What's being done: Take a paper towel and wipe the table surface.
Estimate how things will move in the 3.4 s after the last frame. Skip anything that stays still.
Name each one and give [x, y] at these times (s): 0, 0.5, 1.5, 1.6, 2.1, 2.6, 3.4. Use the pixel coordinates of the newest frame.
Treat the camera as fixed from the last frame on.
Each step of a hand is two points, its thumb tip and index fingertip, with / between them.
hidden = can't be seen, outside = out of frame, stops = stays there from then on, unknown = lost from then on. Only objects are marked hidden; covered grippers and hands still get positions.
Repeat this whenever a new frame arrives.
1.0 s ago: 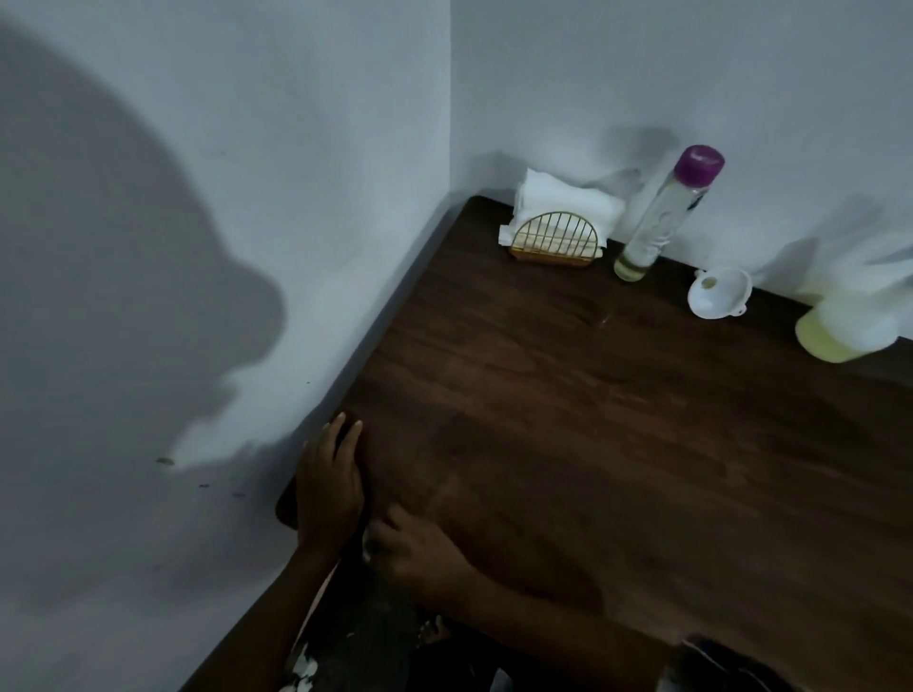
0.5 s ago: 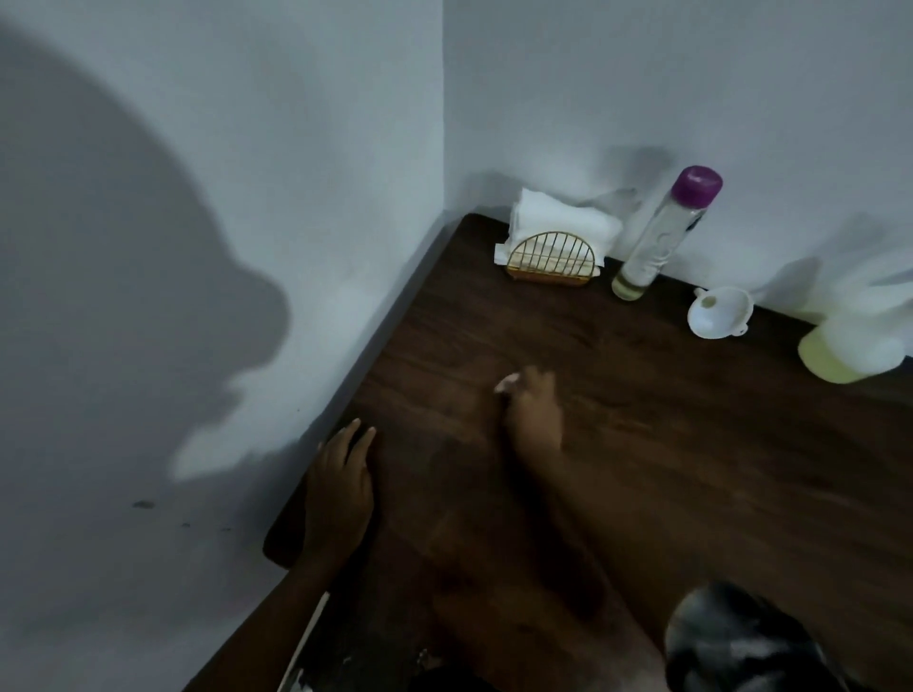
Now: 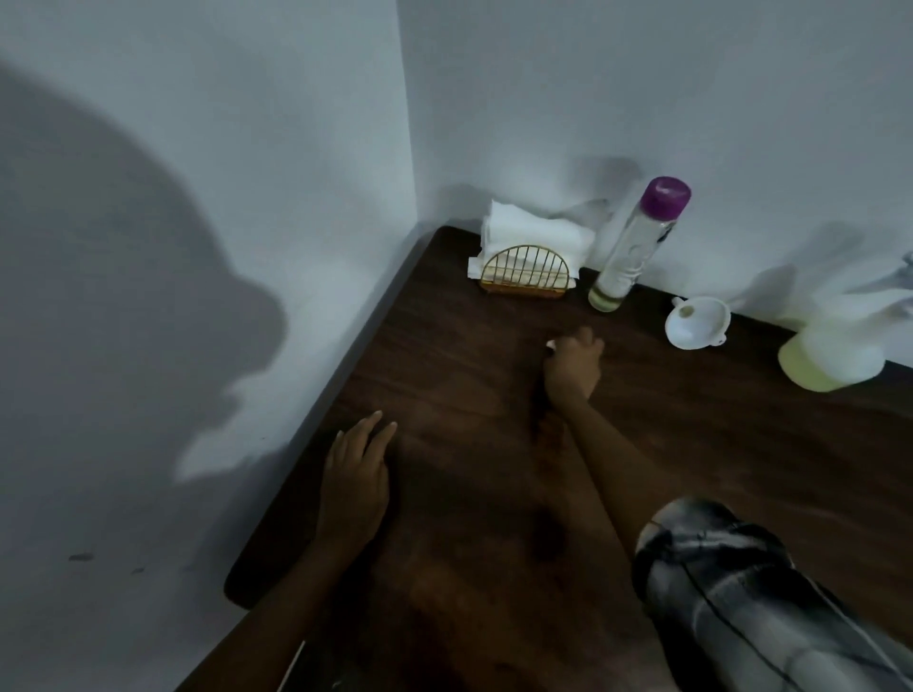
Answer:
crumpled white paper towel: [552, 345] [635, 422] outside outside outside outside outside
left hand: [379, 456]/[390, 428] [414, 481]/[430, 440] [582, 641]/[613, 610] [598, 654]/[624, 618] outside/[719, 691] outside outside
right hand: [559, 353]/[559, 347] [635, 437]/[632, 423] outside outside outside outside outside

